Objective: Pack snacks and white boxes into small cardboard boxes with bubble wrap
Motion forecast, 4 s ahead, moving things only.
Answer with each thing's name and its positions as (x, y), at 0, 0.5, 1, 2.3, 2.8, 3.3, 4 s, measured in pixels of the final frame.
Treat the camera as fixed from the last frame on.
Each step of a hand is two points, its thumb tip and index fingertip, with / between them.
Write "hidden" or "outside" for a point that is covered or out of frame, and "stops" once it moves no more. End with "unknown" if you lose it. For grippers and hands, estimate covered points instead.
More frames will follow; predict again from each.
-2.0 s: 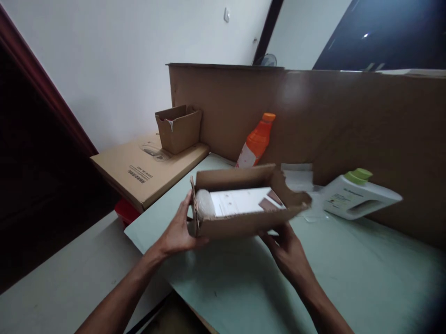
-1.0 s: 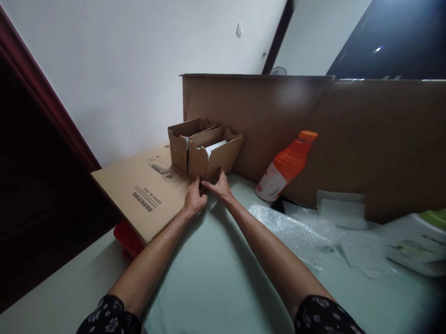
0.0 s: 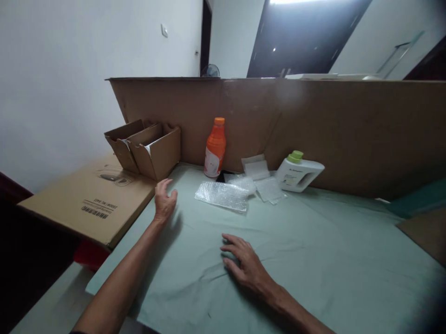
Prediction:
small cardboard box with cracker packet: hidden hidden hidden outside hidden hidden (322, 242)
square bubble wrap sheet: (222, 196) (222, 196) (222, 196) (222, 196) (222, 196) (222, 196) (229, 205)
left hand: (170, 190)/(170, 180) (173, 168)/(178, 160) (171, 167)/(173, 159) (232, 248)/(226, 231) (235, 253)/(231, 233) (253, 307)/(249, 263) (227, 209)/(229, 191)
right hand: (226, 259)/(219, 251) (248, 256)/(241, 248) (249, 254)/(243, 247) unknown

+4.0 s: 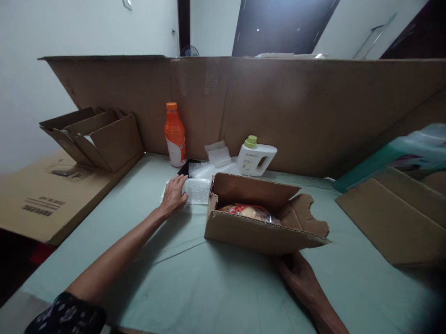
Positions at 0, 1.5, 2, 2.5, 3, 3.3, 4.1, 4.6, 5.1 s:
small cardboard box with cracker packet: (259, 217) (247, 209) (247, 210) (243, 191) stops
square bubble wrap sheet: (192, 191) (191, 217) (182, 245) (200, 198) (208, 246) (216, 256) (224, 266) (220, 270) (219, 264)
left hand: (183, 194)/(187, 177) (182, 230)/(184, 225) (159, 248)/(166, 239) (194, 210)/(194, 202) (193, 260)/(198, 251) (195, 271)/(202, 261) (188, 258)/(185, 230) (212, 273)/(215, 247) (199, 300)/(207, 268)
right hand: (274, 257)/(274, 249) (266, 249)/(272, 233) (267, 257)/(265, 257) (256, 222)/(258, 215) (215, 296)/(213, 262) (220, 289)/(214, 276) (258, 280)/(268, 256) (226, 259)/(223, 239) outside/(245, 315)

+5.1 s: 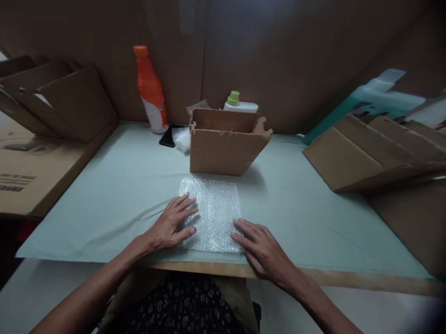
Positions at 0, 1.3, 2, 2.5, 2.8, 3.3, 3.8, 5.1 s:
square bubble wrap sheet: (210, 215) (216, 219) (196, 221) (197, 221) (196, 217) (199, 223) (191, 228) (210, 133)
left hand: (196, 231)/(200, 211) (184, 217)/(185, 215) (166, 263)/(184, 231) (182, 233)/(187, 230) (186, 228)/(189, 223) (188, 226)/(193, 219) (188, 230)/(181, 210) (200, 160)/(207, 155)
right hand: (251, 244)/(232, 236) (242, 215)/(244, 215) (194, 259)/(181, 247) (210, 238)/(207, 226) (207, 247)/(199, 239) (211, 241)/(206, 229) (206, 233)/(201, 227) (217, 128)/(215, 130)

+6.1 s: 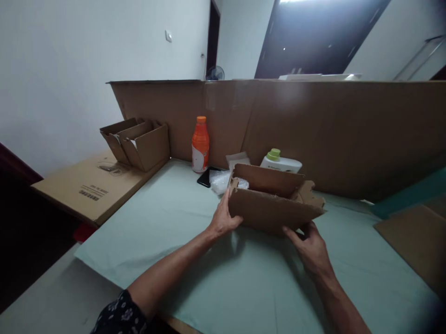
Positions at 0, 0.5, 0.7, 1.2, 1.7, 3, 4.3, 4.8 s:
small cardboard box with cracker packet: (270, 201) (236, 218) (250, 232) (251, 229) (246, 235) (220, 206) hidden (98, 164)
square bubble wrap sheet: (241, 185) (200, 205) (212, 216) (214, 211) hidden hidden hidden hidden
left hand: (242, 219)/(230, 187) (198, 254)/(185, 216) (208, 271)/(197, 227) (202, 258)/(197, 204) outside (172, 230)/(177, 186) unknown
right hand: (283, 225)/(293, 218) (251, 248)/(259, 232) (268, 265)/(277, 249) (262, 261)/(271, 250) (279, 241)/(276, 240) (226, 235)/(232, 226) (169, 219)/(166, 214) (166, 239)/(164, 230)

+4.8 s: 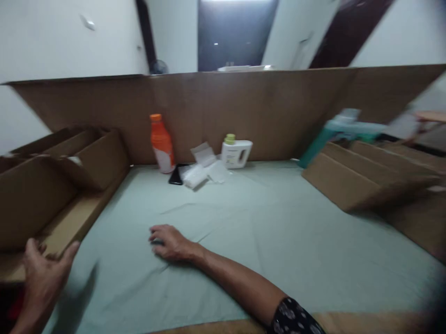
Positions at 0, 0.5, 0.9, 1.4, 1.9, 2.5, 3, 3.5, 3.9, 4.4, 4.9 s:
small cardboard box with red snack bag: (341, 179) (365, 176) (346, 177) (241, 205) (243, 179) (240, 180) stops
long bubble wrap strip: (195, 177) (195, 177) (195, 177) (195, 177) (195, 177) (183, 185) (257, 272) (229, 253) (239, 253) (250, 249) (251, 245)
left hand: (87, 245)/(49, 227) (208, 253)/(207, 233) (209, 254)/(205, 231) (213, 243)/(200, 219) (207, 199)/(204, 185) (180, 202)/(180, 196) (229, 302)/(227, 266) (218, 248)/(217, 240) (166, 243)/(168, 233) (224, 261)/(215, 230) (195, 252)/(205, 245)
right hand: (154, 251)/(148, 244) (336, 183)/(336, 176) (331, 182)/(333, 181) (289, 226)/(287, 204) (253, 205)/(256, 201) (254, 205)/(255, 199) (264, 218)/(261, 209) (251, 242)/(242, 228) (248, 241)/(243, 235) (290, 240)/(288, 237) (303, 245)/(302, 240)

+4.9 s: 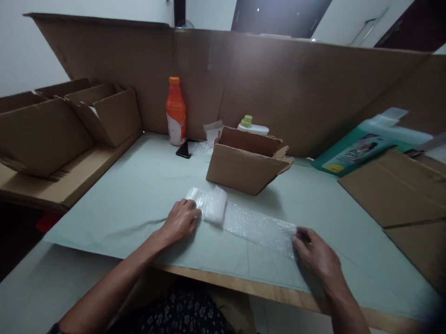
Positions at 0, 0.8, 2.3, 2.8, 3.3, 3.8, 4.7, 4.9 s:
small cardboard box with red snack bag: (245, 161) (245, 161) (245, 161) (247, 161) (237, 154) stops
long bubble wrap strip: (244, 221) (235, 216) (236, 221) (220, 226) (216, 227) (216, 245) (221, 225) (222, 226)
left hand: (190, 217)/(200, 214) (228, 218)/(222, 213) (193, 202)/(200, 187) (184, 225)/(183, 216) (183, 226)/(183, 218) (196, 273)/(200, 260) (205, 269)/(218, 257) (202, 266)/(218, 253)
right hand: (295, 233)/(295, 230) (238, 216)/(240, 221) (275, 231)/(276, 223) (255, 186)/(262, 176) (254, 189)/(259, 180) (235, 193)/(233, 184) (229, 254)/(232, 231) (235, 267)/(236, 246)

